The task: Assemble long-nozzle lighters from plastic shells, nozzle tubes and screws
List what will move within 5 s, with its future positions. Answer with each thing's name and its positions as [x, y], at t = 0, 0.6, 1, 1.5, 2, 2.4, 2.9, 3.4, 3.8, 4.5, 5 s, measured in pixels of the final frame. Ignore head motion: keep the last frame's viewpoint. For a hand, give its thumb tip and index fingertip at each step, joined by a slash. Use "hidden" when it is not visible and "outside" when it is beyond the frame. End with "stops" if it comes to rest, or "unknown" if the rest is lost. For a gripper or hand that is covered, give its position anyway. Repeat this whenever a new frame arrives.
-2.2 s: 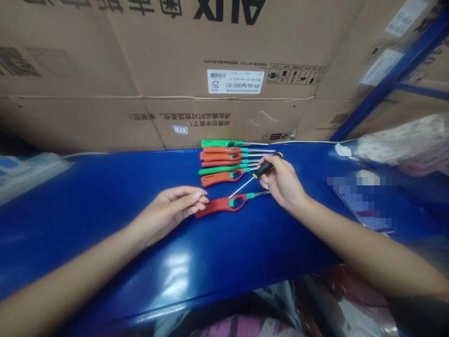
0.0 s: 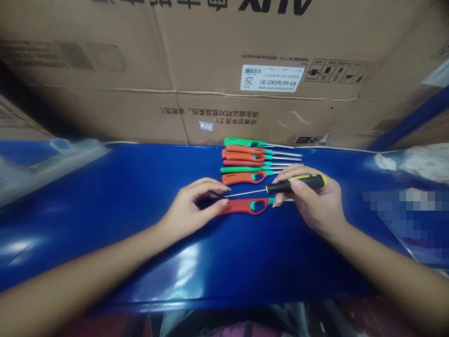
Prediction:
black and yellow screwdriver: [281, 187] [276, 193] [276, 190] [314, 166] [293, 170] [280, 179] [280, 179] [280, 180] [277, 181] [274, 178] [278, 184]
red long-nozzle lighter: [249, 206] [248, 206] [248, 207] [261, 213] [271, 209] stops
small metal screw: [226, 197] [229, 209] [225, 214] [265, 206] [259, 215] [253, 215] [251, 214] [251, 214] [251, 214] [251, 214] hidden
left hand: [229, 203]/[231, 194] [231, 211]/[237, 211] [236, 225]/[241, 209] [242, 222]/[248, 207] [258, 225]/[264, 203] [256, 224]/[265, 207] stops
right hand: [289, 181]/[280, 180] [284, 187]/[275, 178] [281, 190]/[286, 160] [311, 160]/[335, 121] [284, 170]/[304, 138] [272, 182]/[291, 152] [273, 184]/[292, 152] [271, 188]/[289, 156] [271, 189]/[285, 157] [270, 188]/[277, 152] [268, 193]/[276, 160]

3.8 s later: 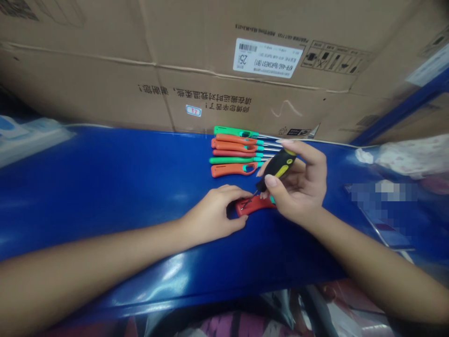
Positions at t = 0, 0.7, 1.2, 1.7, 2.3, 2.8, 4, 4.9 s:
black and yellow screwdriver: [272, 171] [269, 169] [273, 175] [265, 172] [283, 176] [270, 170] [269, 169] [280, 177]
right hand: [265, 181]/[282, 145] [265, 179]/[273, 139] [262, 185]/[273, 148] [281, 171]/[267, 148] [273, 181]/[276, 152] [283, 165]/[264, 140] [279, 158]/[267, 138] [281, 180]/[270, 156]

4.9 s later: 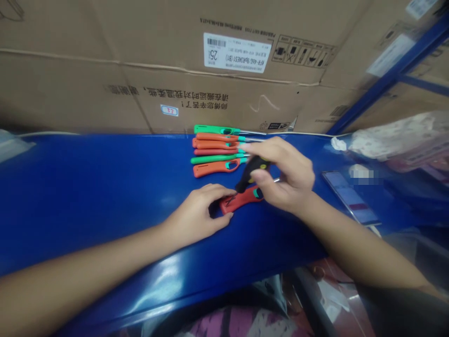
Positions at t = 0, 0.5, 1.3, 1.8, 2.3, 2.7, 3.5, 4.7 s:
black and yellow screwdriver: [249, 173] [240, 174] [243, 172] [244, 173] [240, 184] [242, 182] stops
right hand: [250, 175]/[237, 152] [250, 167]/[228, 151] [244, 170]/[235, 152] [249, 168]/[238, 149] [247, 189]/[230, 160] [242, 193]/[234, 173] [246, 181]/[236, 155] [240, 192]/[224, 172]

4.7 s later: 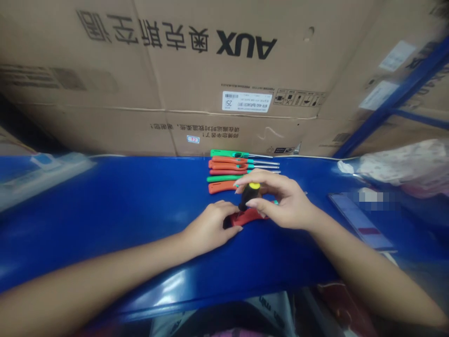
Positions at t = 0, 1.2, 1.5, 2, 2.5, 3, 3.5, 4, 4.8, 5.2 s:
black and yellow screwdriver: [248, 195] [307, 154] [307, 164] [307, 178] stops
red long-nozzle lighter: [250, 215] [246, 212] [240, 163] [240, 158] [240, 162] [240, 167] [240, 172] [238, 172] hidden hidden
orange long-nozzle lighter: [224, 186] [224, 186] [224, 186] [224, 186] [235, 217] [239, 212] [240, 210] [241, 215] [246, 224] [246, 225]
green long-nozzle lighter: [226, 178] [226, 178] [226, 178] [226, 178] [224, 208] [223, 206] [234, 197] [234, 199] [234, 210] [240, 211]
red long-nozzle lighter: [229, 172] [229, 172] [229, 172] [229, 172] [236, 190] [239, 189] [242, 187] [235, 188] [234, 199] [234, 197]
orange long-nozzle lighter: [229, 167] [229, 167] [229, 167] [229, 167] [238, 182] [240, 182] [241, 180] [238, 181] [237, 190] [235, 188]
orange long-nozzle lighter: [229, 160] [229, 160] hidden hidden hidden hidden hidden hidden [211, 163] [213, 163]
green long-nozzle lighter: [232, 154] [232, 154] [232, 154] [231, 160] [230, 165] [232, 163] [226, 163] [224, 163] [241, 163] [232, 164]
left hand: [241, 227]/[245, 219] [225, 219]/[233, 216] [236, 170]/[236, 166] [243, 161]/[237, 152] [243, 186]/[234, 164] [246, 193]/[240, 168] [233, 219]/[242, 185] [241, 199]/[234, 168] [242, 179]/[241, 163] [242, 205]/[237, 176]
right hand: [247, 204]/[236, 188] [304, 158]/[304, 156] [289, 173]/[293, 169] [261, 167]/[261, 154] [244, 197]/[240, 167] [249, 192]/[245, 167] [245, 196]/[246, 168] [240, 196]/[240, 166] [244, 209]/[235, 181] [241, 199]/[233, 180]

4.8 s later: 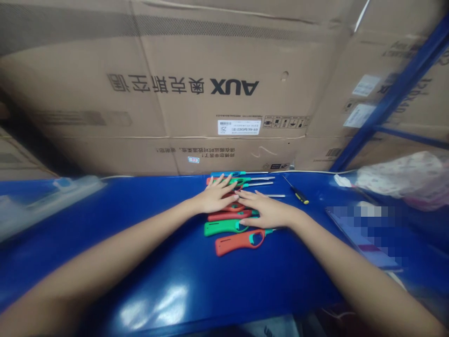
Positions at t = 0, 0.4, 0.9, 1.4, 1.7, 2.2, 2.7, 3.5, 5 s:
black and yellow screwdriver: [298, 194] [298, 194] [291, 172] [279, 164] [211, 206] [203, 221] [202, 228] [203, 220] [205, 221]
orange long-nozzle lighter: [244, 241] [244, 242] [246, 245] [240, 245] [238, 247] [232, 248] [218, 252] [232, 248] [231, 248]
orange long-nozzle lighter: [233, 207] [231, 204] [222, 205] stops
green long-nozzle lighter: [237, 180] [228, 181] stops
left hand: [238, 196]/[238, 180] [237, 221]/[233, 193] [234, 265]/[241, 245] [224, 254]/[227, 242] [220, 258]/[222, 247] [218, 257]/[222, 247] [217, 255]/[218, 251] [220, 257]/[220, 250] [220, 258]/[219, 252]
right hand: [239, 226]/[231, 198] [236, 215]/[230, 196] [280, 187]/[285, 178] [272, 160]/[274, 156] [211, 197]/[214, 198] [206, 213]/[208, 214] [200, 227]/[208, 220] [209, 222]/[206, 199] [210, 220]/[206, 196]

